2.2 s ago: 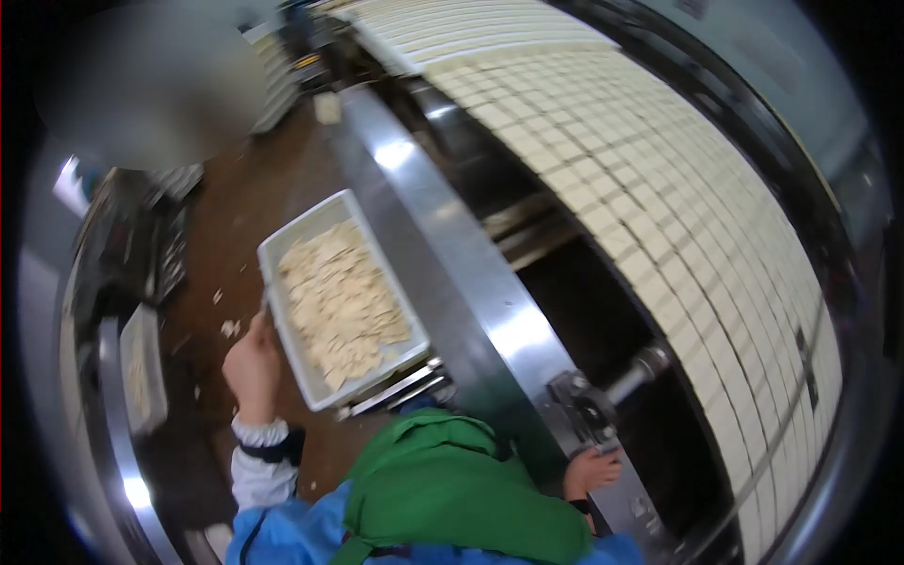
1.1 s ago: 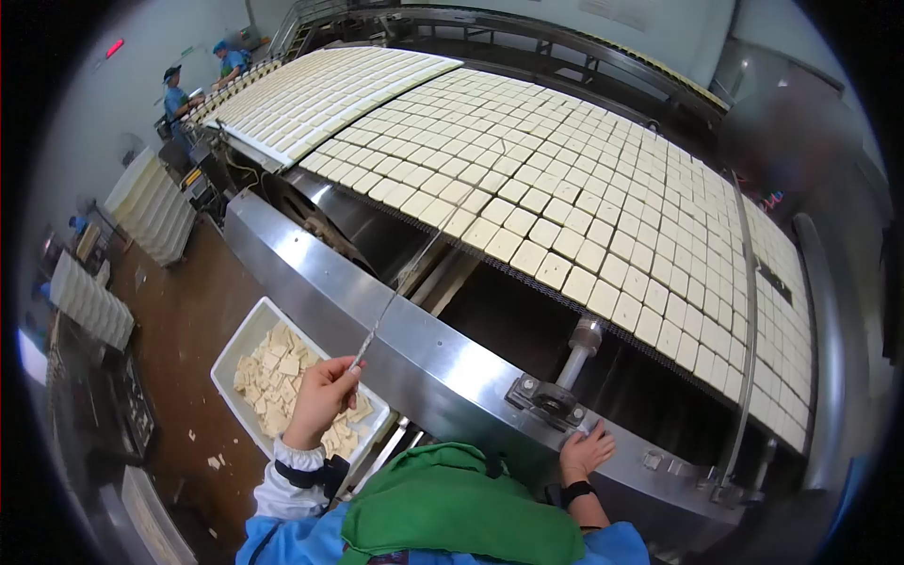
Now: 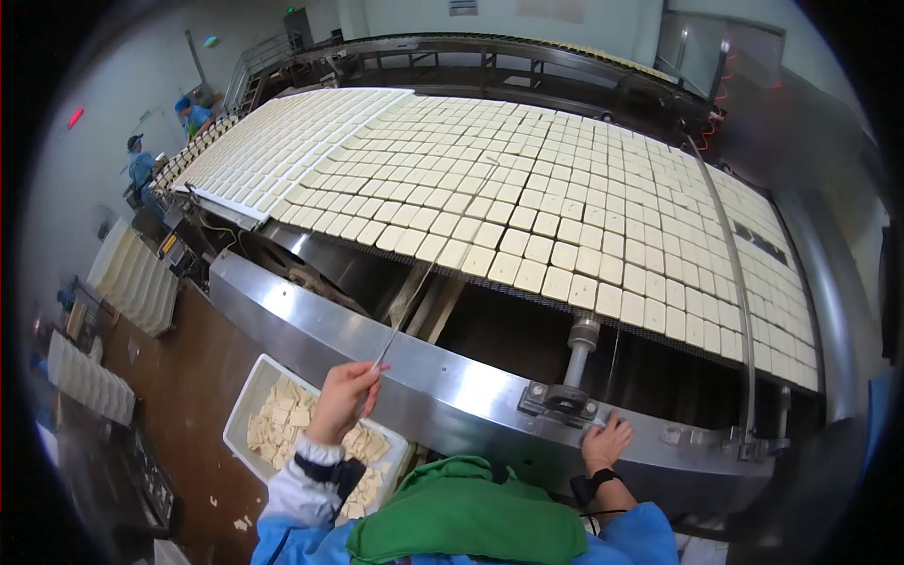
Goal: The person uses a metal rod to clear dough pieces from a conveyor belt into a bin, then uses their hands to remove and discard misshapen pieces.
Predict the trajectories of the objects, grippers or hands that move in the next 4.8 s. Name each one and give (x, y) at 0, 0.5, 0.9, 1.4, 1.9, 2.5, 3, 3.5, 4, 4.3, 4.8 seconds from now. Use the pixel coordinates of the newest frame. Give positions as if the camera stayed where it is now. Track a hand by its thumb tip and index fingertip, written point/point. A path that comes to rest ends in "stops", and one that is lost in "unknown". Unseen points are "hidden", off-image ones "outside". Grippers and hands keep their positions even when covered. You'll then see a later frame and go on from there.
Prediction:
thin metal hooked rod: (438, 256) (495, 198) (485, 195) (468, 193) (422, 179) (395, 178) (385, 190) (352, 197) (271, 207) (217, 379) hidden
left hand: (377, 368)/(389, 368) (456, 256)/(452, 270) (447, 250)/(452, 254) (431, 243)/(435, 246) (389, 230)/(394, 235) (363, 232)/(369, 235) (348, 241)/(354, 245) (325, 248)/(331, 252) (264, 302)/(274, 301) (242, 416)/(249, 422) (222, 514)/(227, 515)
right hand: (599, 427)/(617, 412) (582, 425)/(599, 411) (565, 421)/(584, 407) (547, 415)/(566, 401) (528, 408)/(547, 395) (506, 400)/(525, 387) (489, 393)/(505, 380) (471, 387)/(488, 373) (458, 384)/(471, 369) (375, 409)/(375, 396) (247, 474)/(244, 458)

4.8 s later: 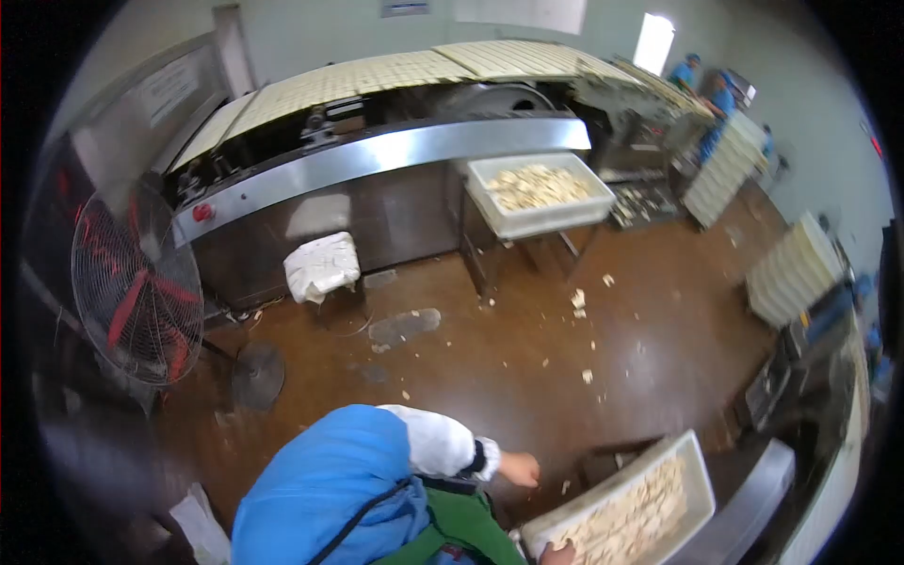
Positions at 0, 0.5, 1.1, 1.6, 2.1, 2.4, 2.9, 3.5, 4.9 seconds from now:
misshapen dough square: hidden hidden (440, 78) (440, 78) (441, 76) (430, 72) (416, 77) hidden hidden
bunch of broken dough pieces: hidden hidden hidden (484, 75) (484, 75) (484, 75) (484, 75) (484, 75) (509, 73)
folded dough piece: hidden hidden hidden hidden hidden (494, 67) (494, 67) (494, 67) (522, 67)
left hand: (529, 486)/(525, 481) (487, 248)/(485, 250) (399, 106)/(396, 106) (396, 82)/(390, 81) (446, 77)/(442, 71) (432, 73)/(432, 68) (417, 74)/(418, 72) (474, 68)/(470, 65) (512, 73)/(511, 66)
right hand: (546, 539)/(566, 537) (567, 343)/(579, 339) (492, 119)/(495, 115) (470, 89)/(471, 86) (458, 77)/(458, 73) (462, 80)/(458, 75) (468, 75)/(463, 69) (545, 93)/(543, 94) (520, 70)/(522, 65)

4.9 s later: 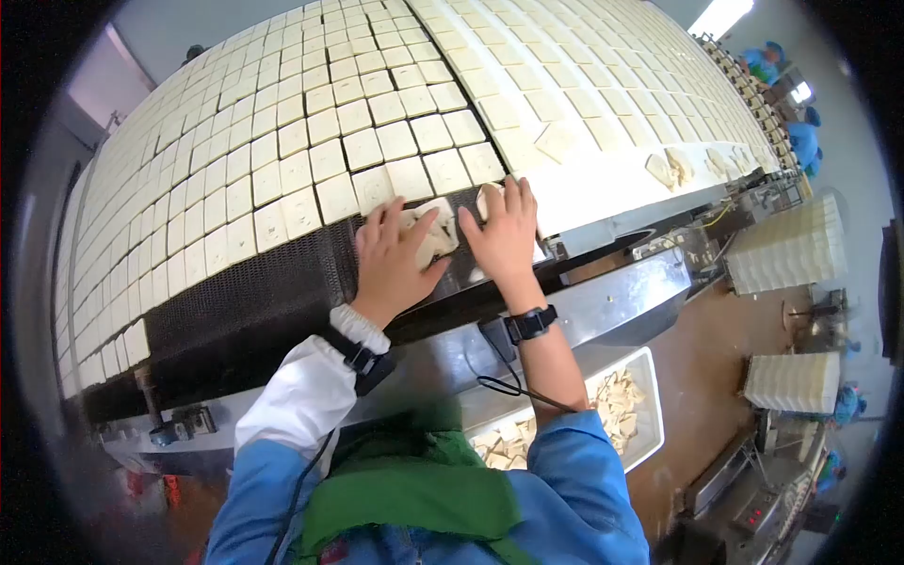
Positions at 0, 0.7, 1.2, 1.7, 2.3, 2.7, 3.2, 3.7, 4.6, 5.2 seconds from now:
white plastic bin of dough scraps: (579, 421) (579, 421) (579, 421) (579, 421) (579, 421) (579, 421) (579, 421) (579, 421) (579, 421) (681, 435)
flat dough square: hidden (515, 154) (559, 150) (496, 204) (443, 227) (468, 221) hidden hidden hidden hidden
crumpled dough piece: (661, 171) (661, 171) (661, 171) (661, 171) (676, 170) (702, 171) hidden hidden hidden hidden
left hand: (438, 256)/(435, 216) (559, 363)/(572, 318) (422, 200)/(416, 184) (495, 209)/(480, 193) (456, 229)/(448, 196) (502, 238)/(504, 214) (568, 257)/(571, 239) (735, 456)/(752, 438) (718, 556)/(726, 555) (644, 485)/(640, 476)
right hand: (476, 212)/(490, 186) (632, 405)/(636, 374) (558, 172)/(557, 156) (535, 200)/(536, 186) (661, 168)/(669, 164) (688, 174)/(694, 166) (712, 359)/(709, 342) (713, 357)/(715, 346) (682, 475)/(685, 466) (687, 520)/(687, 518)

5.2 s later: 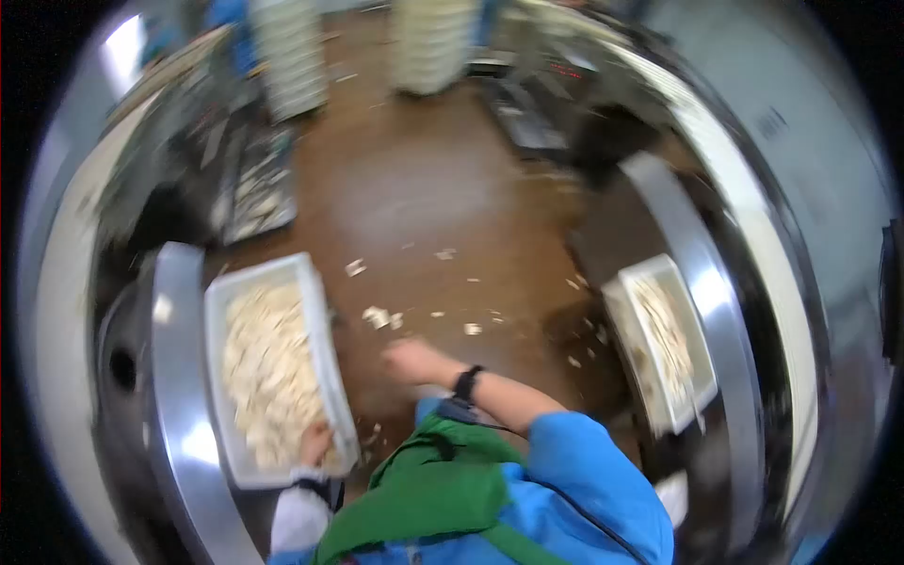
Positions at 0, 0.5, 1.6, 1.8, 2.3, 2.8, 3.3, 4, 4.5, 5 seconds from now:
clump of crumpled dough scraps: hidden hidden (81, 334) (81, 334) (81, 334) (81, 334) (82, 324) (91, 251) (102, 243) (107, 248)
small bunch of dough fragments: hidden hidden (90, 404) (90, 404) (86, 393) (80, 384) (85, 345) hidden hidden hidden
left hand: (332, 430)/(328, 426) (314, 296)/(298, 298) (276, 276)/(284, 283) (254, 283)/(267, 294) (77, 370)/(79, 399) (73, 354)/(71, 368) (80, 324)/(73, 332) (92, 260)/(85, 260) (95, 258)/(89, 264) (109, 236)/(104, 245)
right hand: (393, 369)/(394, 363) (403, 232)/(399, 225) (211, 168)/(206, 171) (192, 168)/(186, 171) (122, 210)/(115, 212) (97, 225)/(92, 227) (94, 244)/(87, 239) (97, 227)/(90, 223) (100, 225)/(94, 221) (109, 241)/(104, 250)

